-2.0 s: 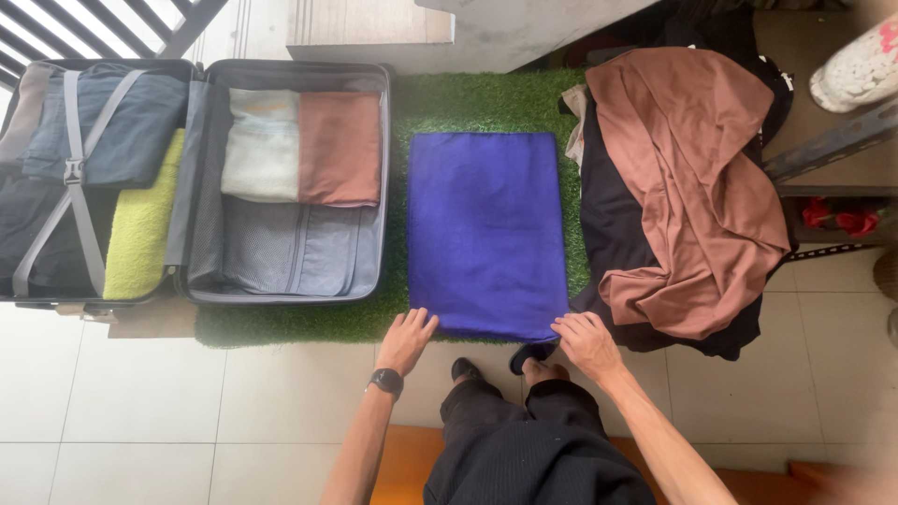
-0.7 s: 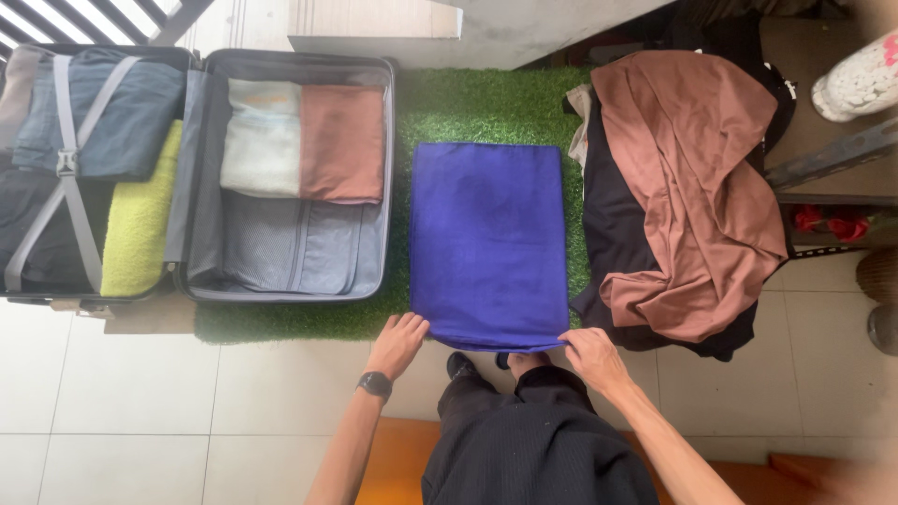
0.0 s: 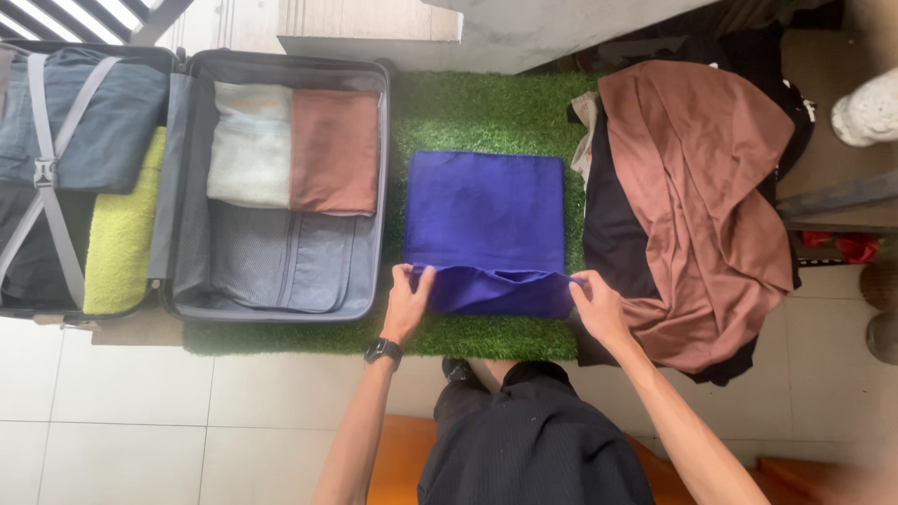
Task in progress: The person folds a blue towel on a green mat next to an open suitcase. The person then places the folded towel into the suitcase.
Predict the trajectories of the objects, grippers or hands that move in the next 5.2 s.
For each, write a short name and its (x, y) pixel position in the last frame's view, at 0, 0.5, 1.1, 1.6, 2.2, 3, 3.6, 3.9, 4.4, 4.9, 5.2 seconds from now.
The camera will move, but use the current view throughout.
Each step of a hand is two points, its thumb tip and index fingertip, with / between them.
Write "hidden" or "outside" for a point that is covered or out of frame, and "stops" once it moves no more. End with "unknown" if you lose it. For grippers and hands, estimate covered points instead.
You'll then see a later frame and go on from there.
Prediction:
left hand: (430, 273)/(412, 266) (429, 264)/(422, 250) (418, 260)/(410, 258) (417, 256)/(408, 254) (414, 247)/(402, 240) (461, 265)/(454, 238) (439, 244)/(427, 233) (422, 250)/(413, 249) (438, 269)/(417, 260) (424, 274)/(412, 275) (465, 288)/(474, 263)
right hand: (573, 284)/(575, 277) (558, 275)/(566, 262) (560, 262)/(565, 258) (560, 250)/(566, 248) (560, 238)/(567, 227) (494, 298)/(495, 257) (494, 298)/(492, 261) (495, 298)/(492, 261) (495, 301)/(490, 264) (492, 309)/(481, 282) (481, 293)/(481, 260)

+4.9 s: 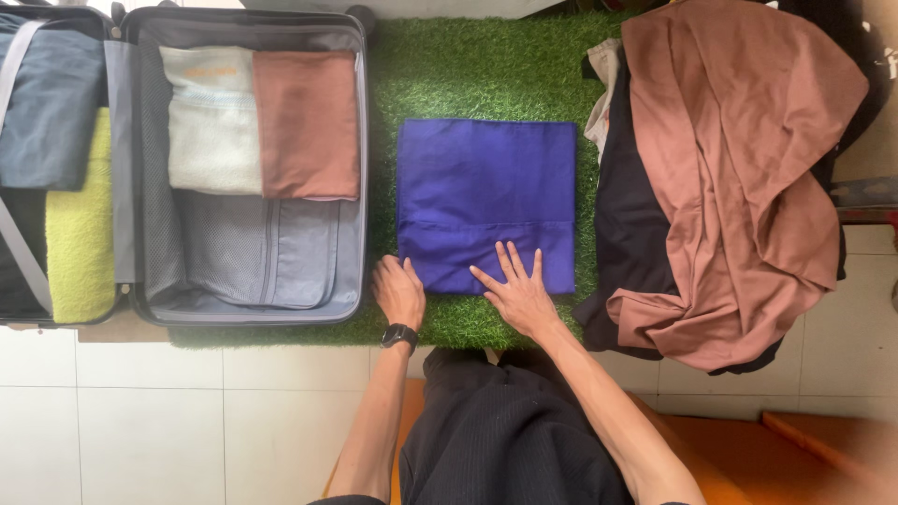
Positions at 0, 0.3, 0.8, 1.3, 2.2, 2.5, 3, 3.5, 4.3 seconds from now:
blue towel: (485, 206) (487, 206) (485, 209) (487, 208) (487, 208) (485, 245) (486, 232) (486, 218) (483, 212)
left hand: (410, 258)/(398, 259) (456, 271)/(466, 244) (452, 262)/(438, 222) (462, 286)/(464, 251) (405, 284)/(427, 251) (399, 327)/(416, 289) (404, 271)/(402, 265) (399, 189)/(399, 193) (395, 192)/(393, 191)
right hand: (486, 293)/(473, 265) (474, 277)/(474, 241) (504, 266)/(523, 225) (526, 278)/(547, 237) (567, 298)/(567, 270) (566, 332)/(562, 305) (589, 281)/(586, 268) (575, 190)/(579, 183) (564, 180)/(573, 178)

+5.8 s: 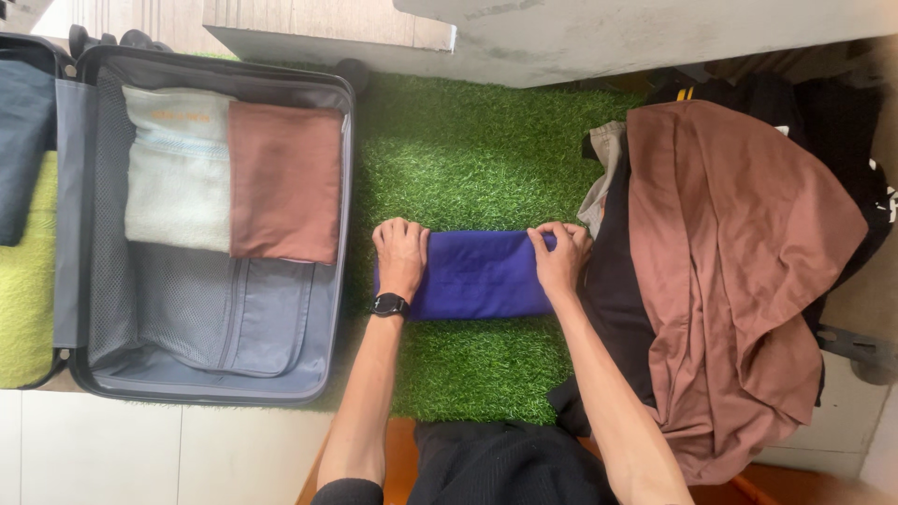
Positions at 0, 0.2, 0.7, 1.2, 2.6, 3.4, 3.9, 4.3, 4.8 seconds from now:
blue towel: (477, 274) (475, 276) (472, 274) (481, 277) (445, 310) (447, 305) stops
left hand: (427, 230)/(420, 229) (450, 244)/(449, 230) (478, 270)/(480, 234) (459, 262)/(446, 226) (421, 382)/(421, 367) (431, 396)/(433, 391) (430, 396)/(414, 377) (429, 384)/(406, 371) (428, 381)/(401, 367)
right hand: (529, 233)/(537, 235) (530, 230)/(547, 224) (482, 266)/(492, 233) (531, 250)/(563, 221) (471, 398)/(480, 399) (494, 401)/(494, 404) (493, 382)/(503, 373) stops

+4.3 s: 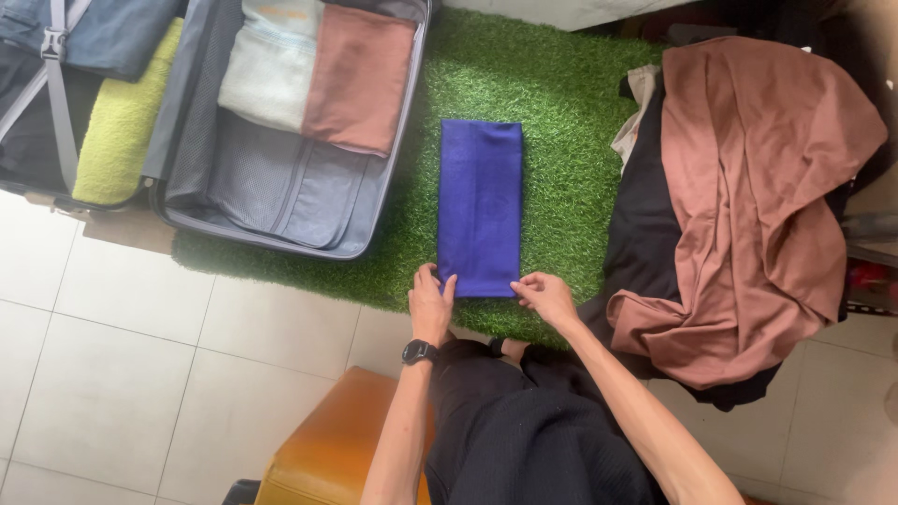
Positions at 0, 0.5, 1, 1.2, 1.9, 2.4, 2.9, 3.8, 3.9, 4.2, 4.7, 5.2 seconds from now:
blue towel: (480, 209) (477, 210) (479, 212) (482, 209) (476, 207) (479, 209) (480, 214) (478, 219) (479, 220) (485, 218) (489, 213) (498, 196)
left hand: (453, 279)/(433, 266) (451, 280)/(428, 264) (446, 272)/(419, 248) (462, 236)/(462, 202) (457, 186)/(465, 151) (471, 162)/(466, 128) (465, 131)/(458, 132) (465, 179)/(446, 165) (464, 186)/(450, 173) (467, 203)/(461, 192) (479, 175)/(471, 168) (490, 142)/(485, 122)
right hand: (513, 285)/(518, 286) (510, 284)/(516, 285) (514, 272)/(527, 252) (495, 260)/(496, 228) (482, 195)/(488, 164) (491, 152)/(512, 126) (507, 137)/(513, 141) (502, 175)/(522, 180) (502, 177)/(518, 182) (504, 199)/(510, 198) (514, 174)/(514, 179) (524, 142)/(526, 133)

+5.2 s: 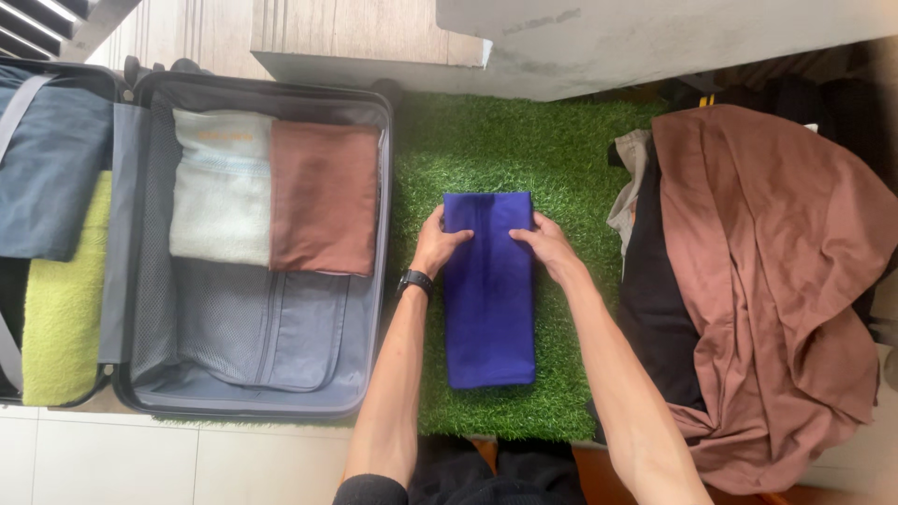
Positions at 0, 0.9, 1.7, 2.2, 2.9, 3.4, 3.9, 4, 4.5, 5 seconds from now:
blue towel: (490, 290) (489, 305) (488, 307) (488, 311) (484, 312) (483, 306) (539, 143) (529, 164) (509, 230) (508, 228)
left hand: (472, 233)/(463, 207) (447, 242)/(449, 241) (467, 264)/(471, 259) (493, 267)/(499, 232) (481, 257)/(481, 232) (466, 247)/(465, 230) (501, 197)/(511, 186) (496, 220)/(506, 213) (468, 307)/(475, 288) (477, 286)/(452, 267)
right hand: (510, 231)/(510, 215) (500, 239)/(524, 242) (507, 259)/(491, 245) (507, 255)/(504, 249) (509, 251)/(510, 226) (515, 256)/(520, 242) (563, 213)/(566, 209) (550, 233)/(549, 230) (519, 310)/(523, 294) (525, 278)/(534, 280)

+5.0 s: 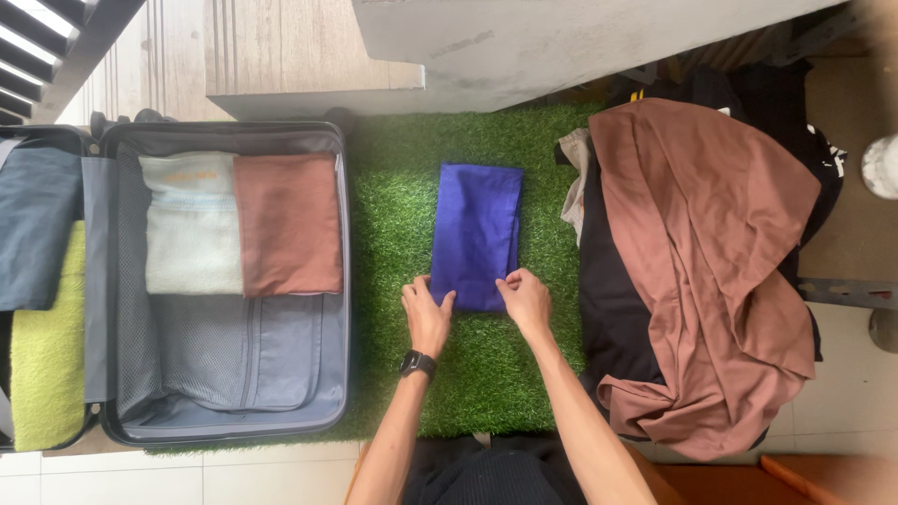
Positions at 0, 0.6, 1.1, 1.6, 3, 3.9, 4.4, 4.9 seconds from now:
blue towel: (477, 237) (473, 249) (471, 253) stops
left hand: (453, 295)/(427, 280) (440, 305)/(427, 303) (454, 325)/(451, 299) (457, 314)/(452, 297) (460, 309)/(468, 298) (464, 307)/(467, 300) (464, 305)/(469, 301) (463, 304)/(491, 282)
right hand: (499, 283)/(509, 284) (472, 306)/(471, 311) (493, 286)/(491, 289) (483, 300)/(479, 288) (487, 295)/(481, 288) (539, 249)/(550, 251) (520, 209)/(532, 212) (523, 203)/(532, 215)

